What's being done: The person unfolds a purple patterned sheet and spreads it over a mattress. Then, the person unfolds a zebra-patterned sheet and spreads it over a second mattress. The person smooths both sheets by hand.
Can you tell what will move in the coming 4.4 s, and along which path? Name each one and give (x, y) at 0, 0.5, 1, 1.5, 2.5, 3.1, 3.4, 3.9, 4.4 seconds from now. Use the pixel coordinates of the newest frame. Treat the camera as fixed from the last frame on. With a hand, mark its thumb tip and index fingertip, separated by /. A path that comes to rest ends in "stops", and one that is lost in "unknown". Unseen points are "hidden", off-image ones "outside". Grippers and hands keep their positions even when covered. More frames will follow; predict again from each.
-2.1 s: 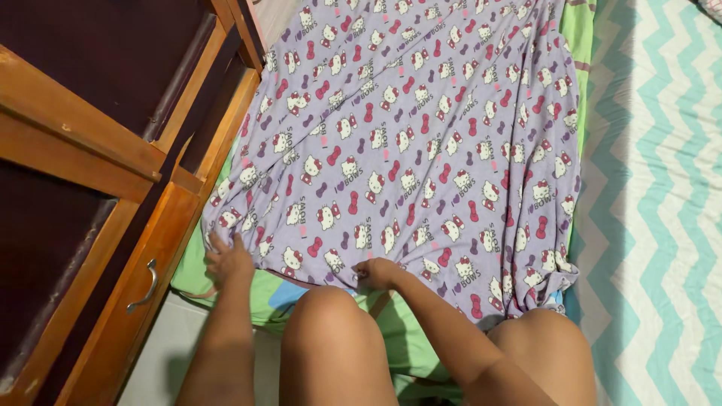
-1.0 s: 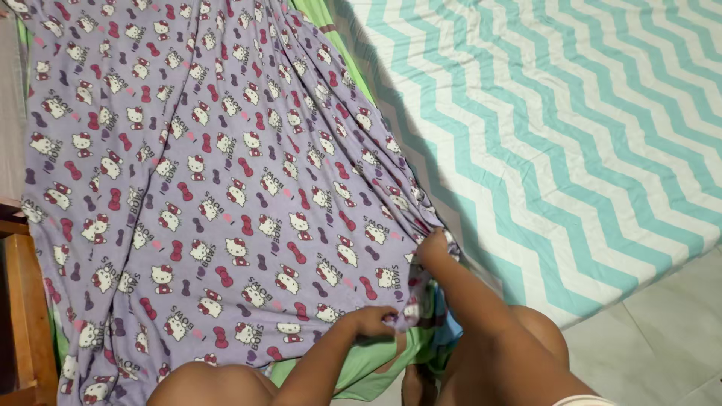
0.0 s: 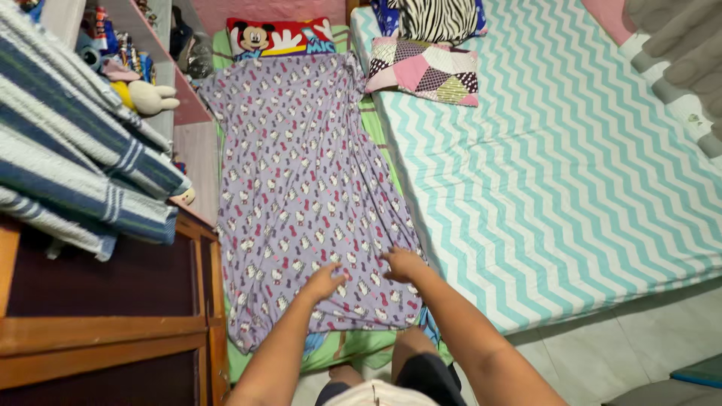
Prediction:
pink patchwork pillow: (423, 71) (423, 71) (423, 71) (423, 71) (423, 71) (421, 72) (423, 66) (435, 14) outside
left hand: (347, 278)/(340, 264) (341, 235)/(335, 227) (385, 124)/(378, 122) (404, 65)/(390, 58) (402, 30)/(395, 22) (392, 64)/(373, 59) (392, 59)/(372, 60) (400, 9)/(394, 17) outside
right hand: (385, 277)/(381, 258) (345, 229)/(340, 209) (397, 113)/(397, 107) (424, 58)/(427, 59) (421, 36)/(429, 46) (420, 87)/(424, 107) (426, 75)/(426, 89) (450, 8)/(448, 16) outside

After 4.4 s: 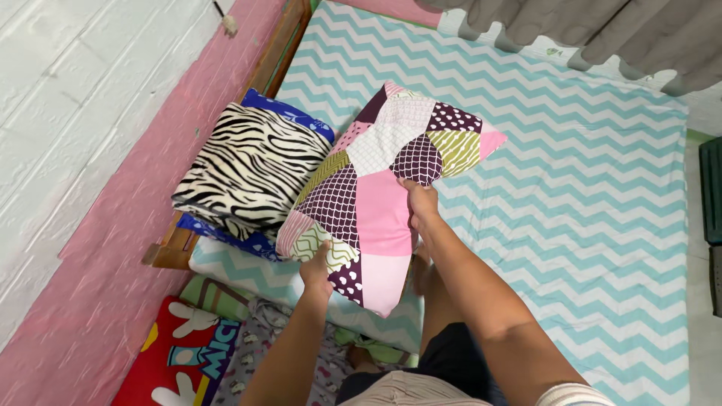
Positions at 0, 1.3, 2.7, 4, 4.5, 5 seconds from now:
pink patchwork pillow: (375, 186) outside (335, 54) (347, 43) stops
zebra-patterned sheet: (250, 169) (250, 169) (250, 169) (250, 169) (322, 122) (344, 77)
left hand: (328, 242)/(322, 243) (347, 24)/(342, 36) (323, 98)/(308, 106) (298, 91)/(282, 84) (335, 14)/(314, 16) outside
right hand: (400, 180)/(403, 183) outside (357, 67)/(358, 71) (309, 63)/(305, 69) (372, 26)/(330, 26) outside/(315, 7)

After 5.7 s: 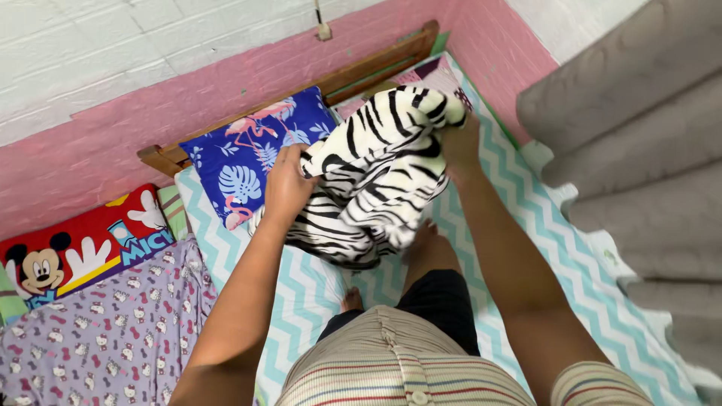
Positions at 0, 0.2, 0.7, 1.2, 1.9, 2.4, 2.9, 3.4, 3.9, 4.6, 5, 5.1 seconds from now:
zebra-patterned sheet: (372, 175) (392, 198) (487, 284) (538, 399) (498, 396) (466, 401) (431, 372) (433, 393) (434, 387) (441, 363) (450, 398) (450, 403)
left hand: (318, 176)/(306, 149) (327, 210)/(317, 194) (581, 294)/(583, 299) outside outside (557, 373)/(584, 380) outside outside (494, 347)/(502, 346) outside outside outside
right hand: (434, 122)/(438, 102) (505, 143)/(513, 128) (508, 357)/(521, 323) outside outside outside outside outside outside outside outside outside

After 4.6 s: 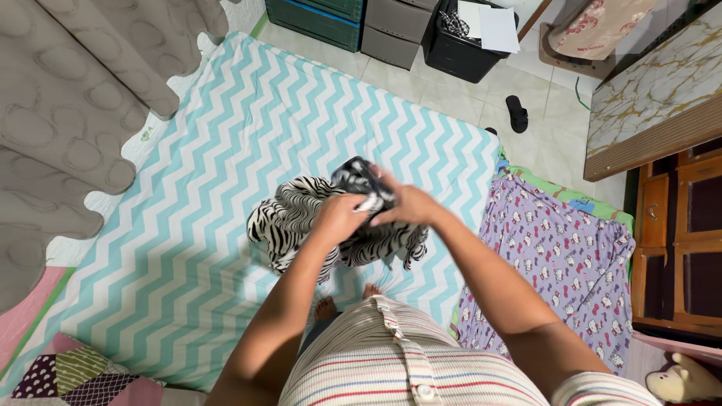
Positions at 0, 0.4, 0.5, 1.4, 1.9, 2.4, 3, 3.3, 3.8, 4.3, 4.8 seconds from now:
zebra-patterned sheet: (333, 214) (351, 201) (355, 200) (353, 206) (317, 120) (257, 123) (244, 203) (244, 143) (205, 42) (216, 202) (202, 243)
left hand: (366, 209)/(363, 198) (367, 224)/(335, 200) (361, 215)/(338, 197) (345, 217)/(337, 204) (266, 141)/(264, 135) (163, 112)/(171, 98) (165, 227)/(167, 230) (196, 138)/(201, 125) (113, 67)/(95, 34) (91, 242)/(101, 239) (82, 295)/(79, 291)
right hand: (378, 217)/(379, 170) (386, 174)/(380, 168) (390, 168)/(384, 163) (385, 211)/(380, 204) (366, 90)/(367, 72) (356, 145)/(357, 134) (310, 231)/(314, 233) (310, 135)/(310, 128) (320, 106)/(321, 87) (319, 285)/(326, 269) (283, 334)/(287, 328)

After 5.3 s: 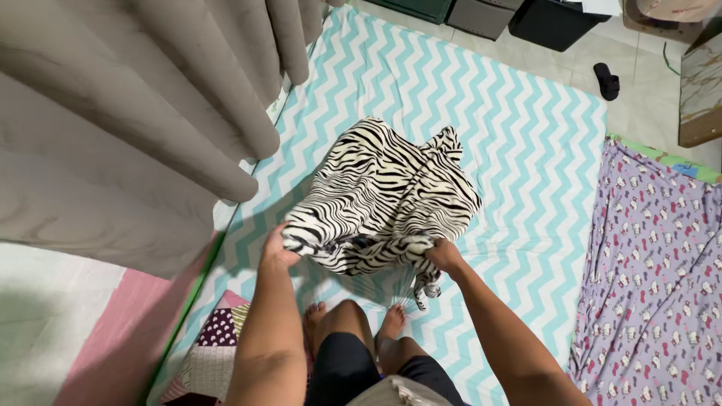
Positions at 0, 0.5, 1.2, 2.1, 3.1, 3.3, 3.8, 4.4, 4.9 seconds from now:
zebra-patterned sheet: (384, 203) (331, 208) (328, 208) (362, 241) (412, 284) (409, 275) (447, 283) stops
left hand: (287, 222)/(295, 217) (134, 255)/(133, 255) (369, 260)/(357, 239) (504, 293)/(476, 289) (592, 394)/(578, 372) (588, 363)/(574, 357) outside (566, 387)/(557, 402) (530, 375)/(522, 401)
right hand: (429, 253)/(430, 246) (390, 267)/(390, 258) (328, 259)/(336, 234) (483, 336)/(461, 313) (595, 352)/(582, 357) (588, 336)/(577, 335) (663, 266)/(637, 259) (583, 281)/(580, 278) (569, 259)/(583, 242)

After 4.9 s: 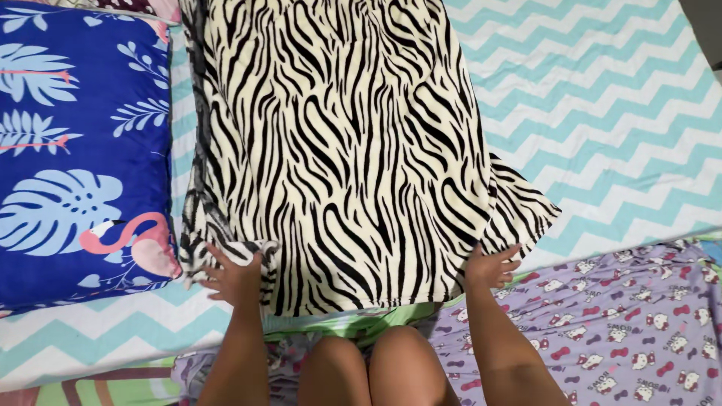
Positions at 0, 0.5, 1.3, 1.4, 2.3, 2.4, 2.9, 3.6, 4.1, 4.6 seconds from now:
zebra-patterned sheet: (344, 147) (341, 142) (313, 90) stops
left hand: (258, 255)/(207, 244) (210, 302)/(201, 291) (245, 292)/(238, 268) (281, 285)/(280, 251) (700, 75)/(664, 62) (721, 48)/(686, 42) outside outside outside outside
right hand: (478, 247)/(520, 247) (504, 238)/(511, 225) (486, 252)/(491, 229) (494, 246)/(498, 221) outside outside outside outside outside outside

